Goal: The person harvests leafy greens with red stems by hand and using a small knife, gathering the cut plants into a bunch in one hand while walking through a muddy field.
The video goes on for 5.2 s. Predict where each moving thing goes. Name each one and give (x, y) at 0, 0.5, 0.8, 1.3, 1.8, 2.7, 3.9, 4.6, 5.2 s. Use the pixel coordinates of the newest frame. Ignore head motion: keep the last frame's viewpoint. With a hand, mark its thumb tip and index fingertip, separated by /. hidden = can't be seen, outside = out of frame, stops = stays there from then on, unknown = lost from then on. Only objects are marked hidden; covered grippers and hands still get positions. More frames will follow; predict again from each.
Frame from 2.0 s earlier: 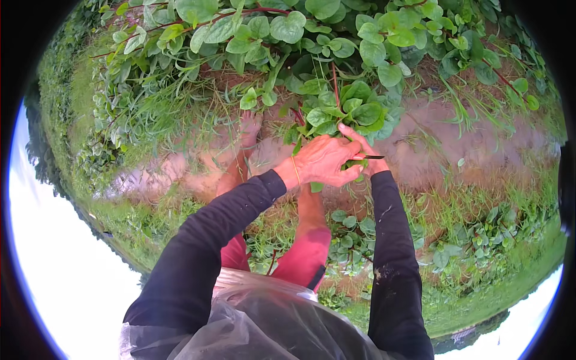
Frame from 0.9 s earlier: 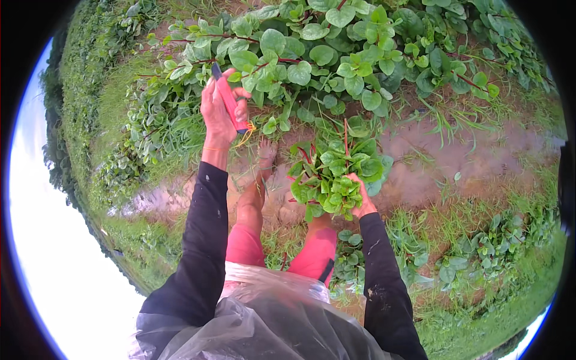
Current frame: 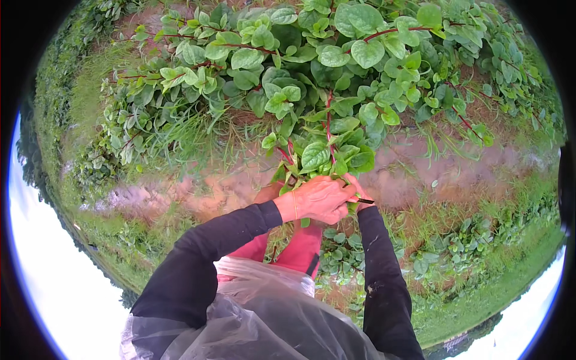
bunch of red-stemmed leafy greens: (326, 162) (322, 173) (334, 189) (341, 189) (333, 146) (318, 160) (424, 220) (483, 192) (459, 144)
small red-handled knife: (355, 199) (271, 150) (223, 123) (274, 154) (340, 196) hidden (403, 173) (463, 144) (460, 155)
left hand: (338, 203)/(347, 193) (300, 130)/(289, 130) (225, 105)/(233, 104) (461, 59)/(426, 55) (331, 207)/(326, 193) (297, 80)/(291, 79) (408, 182)/(405, 178) (466, 147)/(458, 148) (464, 153)/(459, 155)
right hand: (340, 186)/(335, 171) (328, 199)/(324, 182) (350, 203)/(340, 196) (359, 214)/(345, 202) (337, 159)/(322, 156) (332, 177)/(323, 175) (436, 236)/(425, 225) (488, 205)/(482, 192) (469, 157)/(457, 151)

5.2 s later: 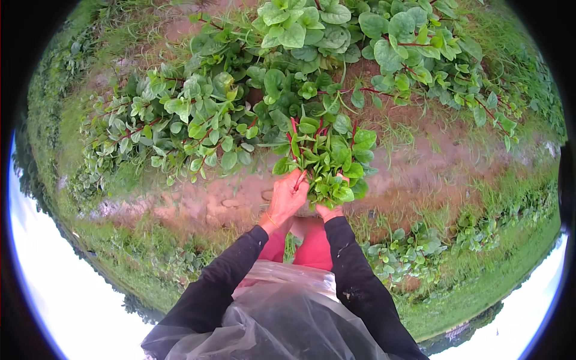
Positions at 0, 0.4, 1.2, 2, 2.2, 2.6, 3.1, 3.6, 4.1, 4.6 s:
bunch of red-stemmed leafy greens: (329, 162) (332, 157) (360, 164) (386, 170) (386, 169) (347, 149) (338, 152) (357, 158) (373, 166) (433, 209)
small red-handled knife: (299, 182) (307, 193) hidden (384, 99) (400, 120) (362, 192) (375, 195) (282, 106) (277, 154) (226, 247)
left hand: (303, 179)/(299, 182) (311, 195)/(310, 174) (306, 136)/(298, 142) (398, 95)/(392, 100) (408, 122)/(398, 128) (374, 194)/(363, 190) (369, 209)/(366, 194) (290, 104)/(294, 104) (281, 155)/(280, 161) (228, 232)/(230, 239)
right hand: (343, 175)/(328, 170) (352, 173)/(336, 164) (378, 177)/(362, 163) (401, 185)/(389, 173) (394, 177)/(383, 175) (361, 175)/(348, 167) (363, 188)/(346, 178) (371, 170)/(363, 174) (379, 199)/(372, 183) (418, 234)/(430, 222)

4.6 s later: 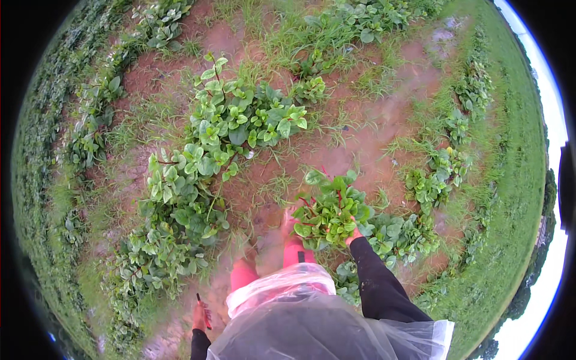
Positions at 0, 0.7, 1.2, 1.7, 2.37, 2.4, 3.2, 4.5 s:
bunch of red-stemmed leafy greens: (331, 211) (354, 188) (343, 149) (317, 135) (309, 149) (316, 143) (331, 151) (290, 153)
small red-handled knife: (204, 312) (269, 136) (292, 137) (311, 139) (320, 149) (325, 143) hidden (292, 173)
left hand: (199, 302)/(205, 307) (276, 135)/(271, 136) (308, 131)/(305, 131) (316, 136)/(313, 139) (327, 142)/(321, 144) (328, 140)/(323, 142) (298, 153)/(300, 162) (293, 174)/(288, 170)
right hand: (337, 236)/(339, 220) (366, 199)/(365, 192) (362, 146)/(356, 151) (316, 138)/(313, 148) (333, 164)/(315, 158) (335, 164)/(317, 157) (340, 151)/(340, 158) (307, 145)/(294, 152)

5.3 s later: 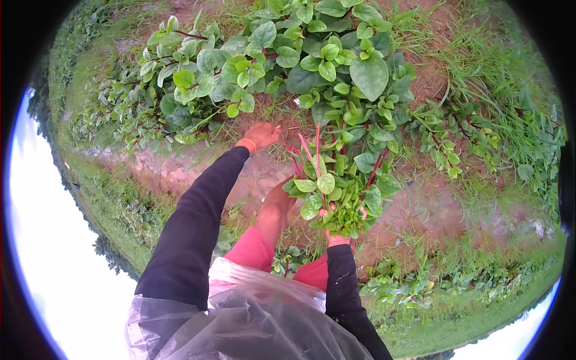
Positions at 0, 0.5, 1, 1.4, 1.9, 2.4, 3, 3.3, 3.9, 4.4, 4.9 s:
bunch of red-stemmed leafy greens: (342, 189) (341, 174) (329, 116) (333, 112) (330, 111) (350, 158) (329, 111) (336, 114) (354, 138) (410, 225) (425, 277)
small red-handled knife: (274, 132) (248, 73) (285, 126) (303, 142) (242, 143) (197, 146) (306, 128) hidden hidden hidden (213, 254)
left hand: (279, 132)/(272, 133) (253, 68)/(243, 61) (284, 126)/(286, 119) (304, 148)/(310, 127) (276, 79)/(271, 81) (196, 137)/(198, 129) (304, 135)/(300, 131) (284, 124)/(287, 111) (272, 74)/(267, 87) (214, 287)/(213, 294) (221, 240)/(226, 241)
right hand: (365, 208)/(347, 190) (365, 191)/(344, 169) (344, 123)/(327, 106) (362, 120)/(341, 101) (363, 112)/(347, 98) (374, 187)/(356, 171) (354, 134)/(336, 118) (358, 135)/(342, 121) (341, 180)/(344, 169) (383, 255)/(389, 248) (398, 285)/(410, 281)

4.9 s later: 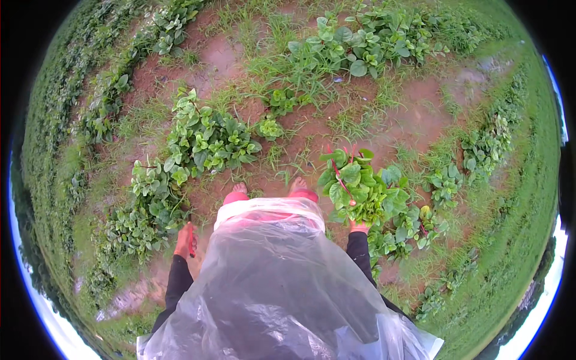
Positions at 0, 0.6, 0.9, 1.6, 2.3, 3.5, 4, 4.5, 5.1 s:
bunch of red-stemmed leafy greens: (362, 191) (400, 224) (403, 216) (411, 124) (349, 107) (344, 102) (350, 120) (420, 129) (466, 185)
small red-handled knife: (191, 238) (233, 191) (256, 169) (315, 104) (330, 117) (300, 120) (307, 158) (298, 172) (372, 115)
left hand: (189, 222)/(195, 230) (240, 184)/(240, 191) (264, 159)/(263, 170) (321, 100)/(318, 103) (325, 107)/(328, 108) (298, 114)/(301, 119) (300, 146)/(310, 157) (301, 156)/(302, 171) (380, 107)/(372, 117)
right hand: (347, 214)/(355, 205) (386, 228)/(393, 225) (382, 227)/(391, 224) (409, 144)/(411, 137) (360, 106)/(346, 109) (351, 117)/(349, 109) (359, 134)/(357, 127) (415, 147)/(419, 139) (455, 188)/(461, 189)

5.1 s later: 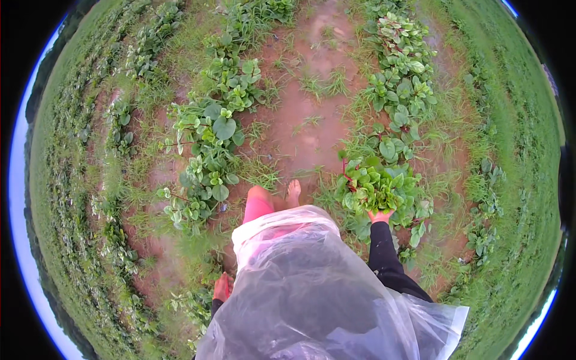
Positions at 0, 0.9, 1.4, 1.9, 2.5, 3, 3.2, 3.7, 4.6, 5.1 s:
bunch of red-stemmed leafy greens: (378, 189) (382, 194) (383, 156) (402, 111) (381, 72) (409, 51) (418, 46) (412, 31) (380, 22) (393, 39)
small red-handled knife: (226, 284) (217, 69) (232, 80) (239, 38) outside outside outside (433, 8) hidden hidden
left hand: (225, 274)/(230, 279) (223, 63)/(220, 73) (246, 75)/(240, 83) (246, 32)/(244, 38) outside/(290, 1) outside outside (433, 7)/(431, 8) (384, 28)/(383, 35) (390, 30)/(391, 30)
right hand: (366, 209)/(375, 198) (354, 204)/(367, 204) (365, 159)/(377, 162) (380, 111)/(395, 118) (387, 78)/(386, 82) (400, 54)/(413, 52) (413, 48)/(417, 49) (407, 35)/(410, 33) (392, 26)/(388, 22) (398, 44)/(394, 42)

